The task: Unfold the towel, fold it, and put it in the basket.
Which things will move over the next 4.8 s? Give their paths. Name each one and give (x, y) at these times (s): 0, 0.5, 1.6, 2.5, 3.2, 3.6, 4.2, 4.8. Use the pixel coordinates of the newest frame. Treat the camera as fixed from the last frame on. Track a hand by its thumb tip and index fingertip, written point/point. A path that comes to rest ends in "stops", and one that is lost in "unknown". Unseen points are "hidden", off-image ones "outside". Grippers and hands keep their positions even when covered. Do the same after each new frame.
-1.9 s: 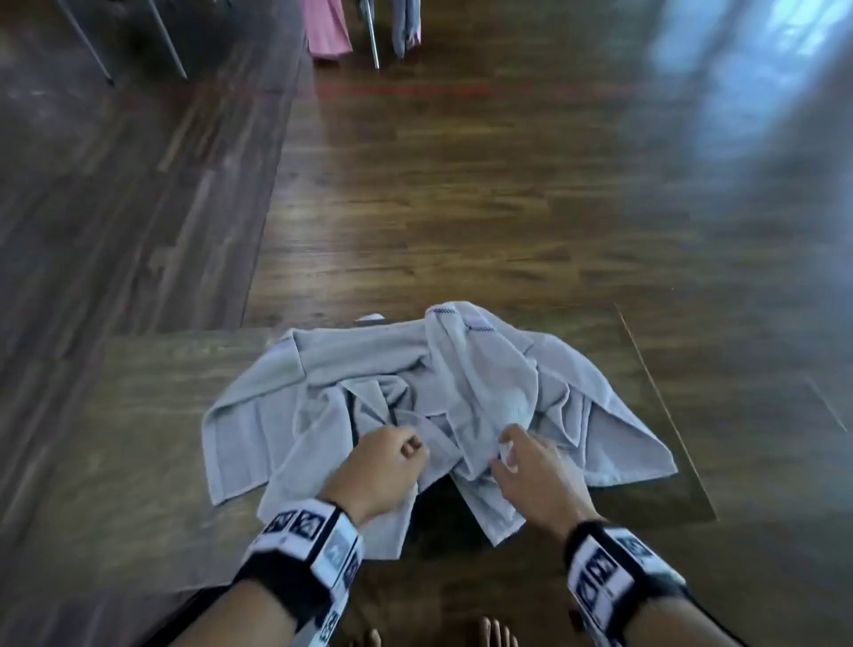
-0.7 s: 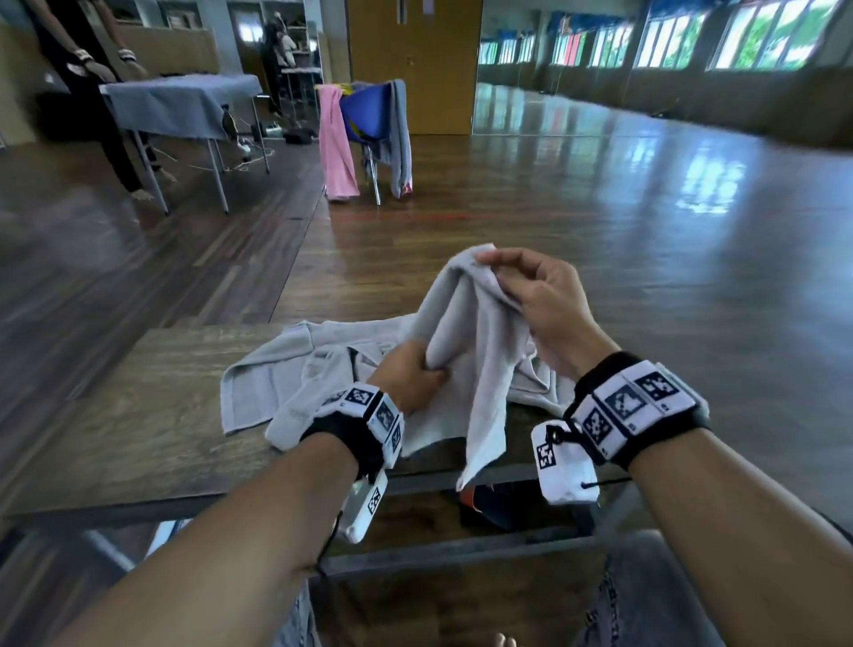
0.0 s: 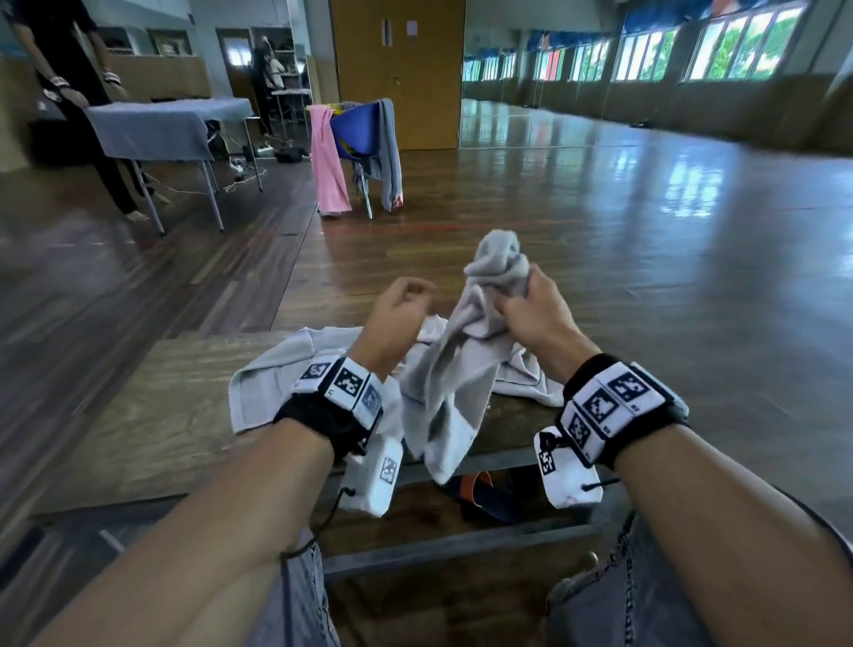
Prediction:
light grey towel with checkered stripe: (467, 347) (430, 360) (417, 360) (429, 425) (429, 390) (433, 245) (423, 283) (419, 318)
left hand: (431, 302)/(440, 295) (395, 315)/(399, 330) (376, 250)/(379, 260) (379, 420)/(355, 419) (419, 337)/(391, 346) (413, 221)/(412, 230) (384, 253)/(384, 261) (354, 328)/(359, 327)
right hand: (483, 294)/(492, 276) (462, 259)/(505, 240) (402, 335)/(422, 336) (486, 430)/(506, 438) (471, 339)/(480, 351) (458, 186)/(448, 185) (490, 259)/(471, 256) (485, 320)/(484, 323)

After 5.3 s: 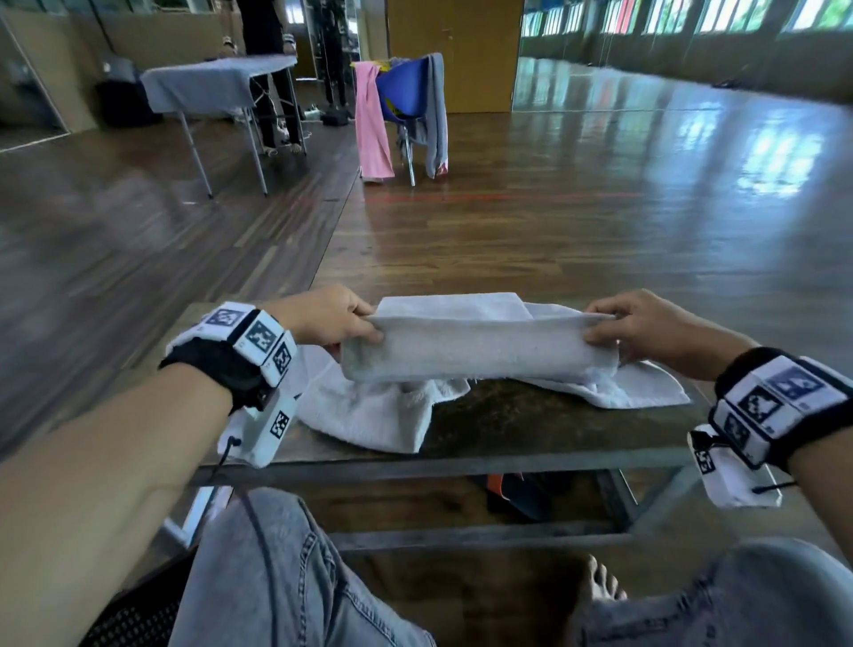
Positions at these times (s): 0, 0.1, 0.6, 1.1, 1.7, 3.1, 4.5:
light grey towel with checkered stripe: (477, 340) (477, 353) (463, 349) (455, 365) (473, 336) (503, 354) (504, 357)
left hand: (381, 341)/(380, 345) (379, 357)/(379, 359) (391, 298)/(381, 305) (405, 307)/(397, 312) (412, 301)/(402, 303) (530, 310)/(530, 315) (520, 304)/(521, 312)
right hand: (584, 339)/(582, 345) (590, 353)/(584, 361) (546, 306)/(546, 314) (511, 304)/(508, 308) (516, 292)/(518, 292) (528, 325)/(539, 318) (528, 313)/(527, 310)

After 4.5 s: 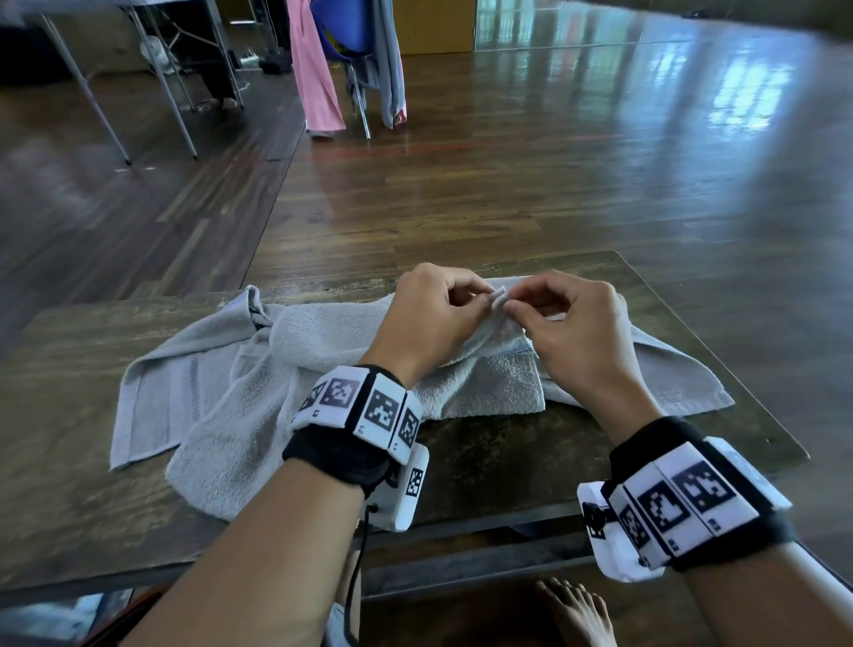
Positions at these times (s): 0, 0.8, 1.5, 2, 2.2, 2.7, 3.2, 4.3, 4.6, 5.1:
light grey towel with checkered stripe: (477, 374) (471, 374) (452, 359) (422, 328) (430, 251) (552, 255) (526, 432) (529, 327) (537, 335) (525, 375)
left hand: (497, 291)/(498, 301) (506, 299)/(485, 302) (409, 331)/(401, 336) (271, 232)/(269, 246) (240, 87)/(252, 104) (347, 224)/(353, 239) (399, 373)/(386, 386) (408, 288)/(415, 267) (412, 371)/(417, 355) (409, 396)/(372, 406)
right hand: (510, 303)/(508, 299) (505, 292)/(507, 287) (511, 290)/(506, 280) (584, 218)/(586, 214) (624, 83)/(635, 71) (797, 238)/(813, 236) (676, 389)/(681, 397) (684, 281)/(667, 267) (678, 381)/(671, 375) (636, 411)/(657, 400)

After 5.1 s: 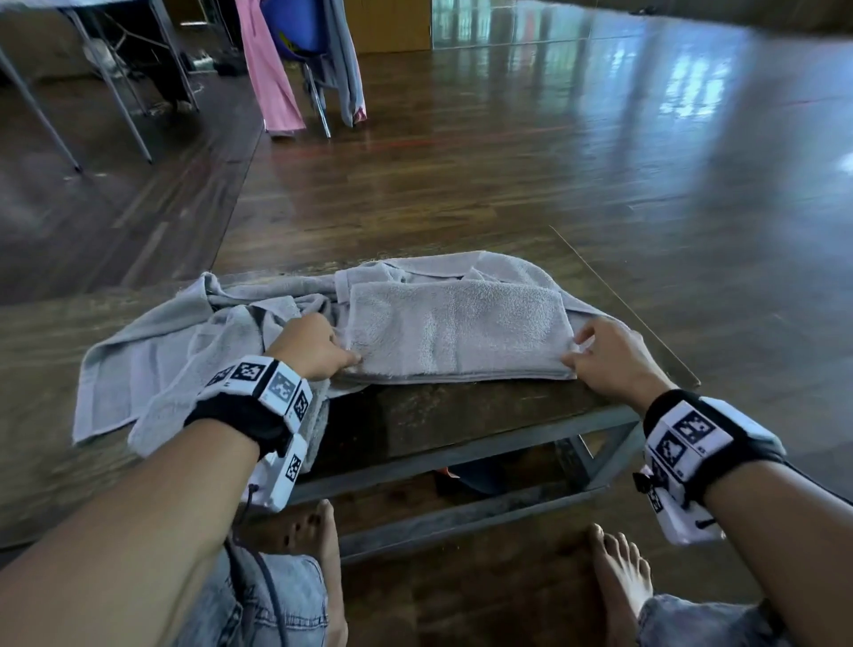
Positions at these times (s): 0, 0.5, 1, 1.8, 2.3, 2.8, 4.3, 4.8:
light grey towel with checkered stripe: (461, 331) (457, 331) (464, 343) (462, 347) (442, 345) (460, 345) (518, 342) (525, 339)
left hand: (359, 358)/(323, 366) (433, 348)/(433, 328) (467, 344)/(463, 304) (457, 370)/(426, 311) (398, 352)/(359, 298) (379, 334)/(351, 344) (544, 394)/(553, 329) (558, 373)/(562, 336)
right hand: (560, 356)/(576, 346) (496, 356)/(488, 328) (476, 338)/(467, 310) (471, 365)/(508, 300) (468, 347)/(508, 293) (411, 380)/(425, 326) (549, 319)/(578, 306) (579, 327)/(592, 333)

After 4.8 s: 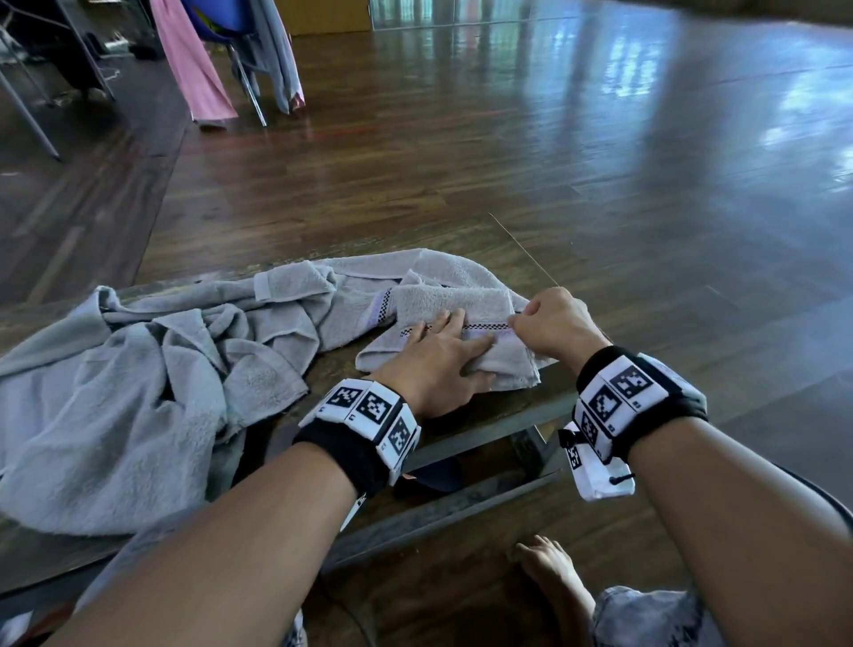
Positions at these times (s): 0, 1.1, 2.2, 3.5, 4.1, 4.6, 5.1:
light grey towel with checkered stripe: (460, 336) (458, 334) (450, 335) (360, 298) outside outside outside
left hand: (492, 371)/(497, 330) (498, 362)/(466, 299) (486, 385)/(432, 291) (332, 199)/(356, 262) outside outside outside
right hand: (514, 319)/(528, 324) (489, 326)/(491, 289) (466, 333)/(483, 296) (429, 246)/(457, 268) outside outside outside

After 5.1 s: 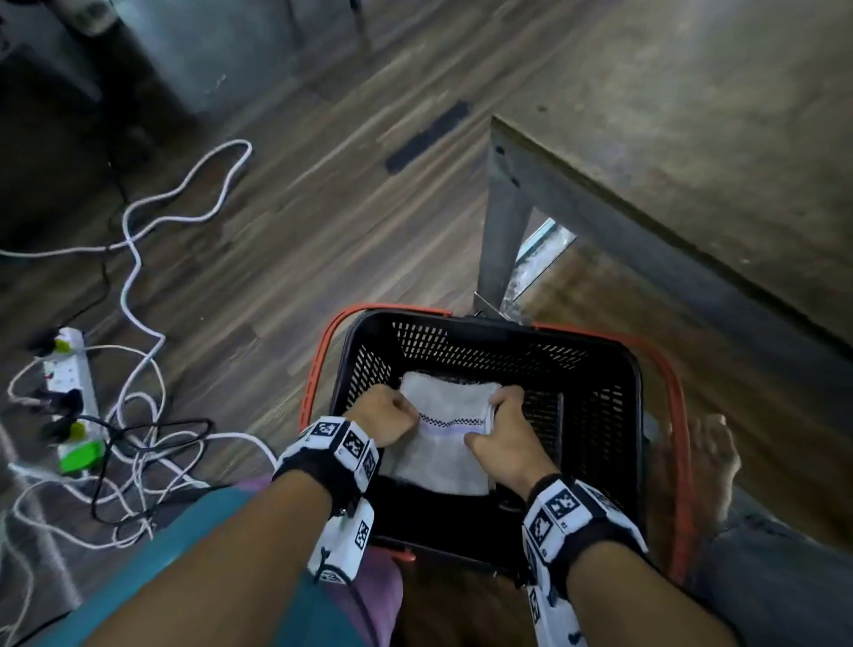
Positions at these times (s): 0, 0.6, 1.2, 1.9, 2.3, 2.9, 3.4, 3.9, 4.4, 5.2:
light grey towel with checkered stripe: (444, 432) (437, 409) (445, 463) hidden hidden hidden hidden hidden hidden hidden
left hand: (413, 415)/(413, 425) (418, 421)/(406, 412) (489, 356)/(484, 378) unknown
right hand: (474, 438)/(486, 403) (466, 427)/(465, 408) (532, 347)/(522, 366) unknown

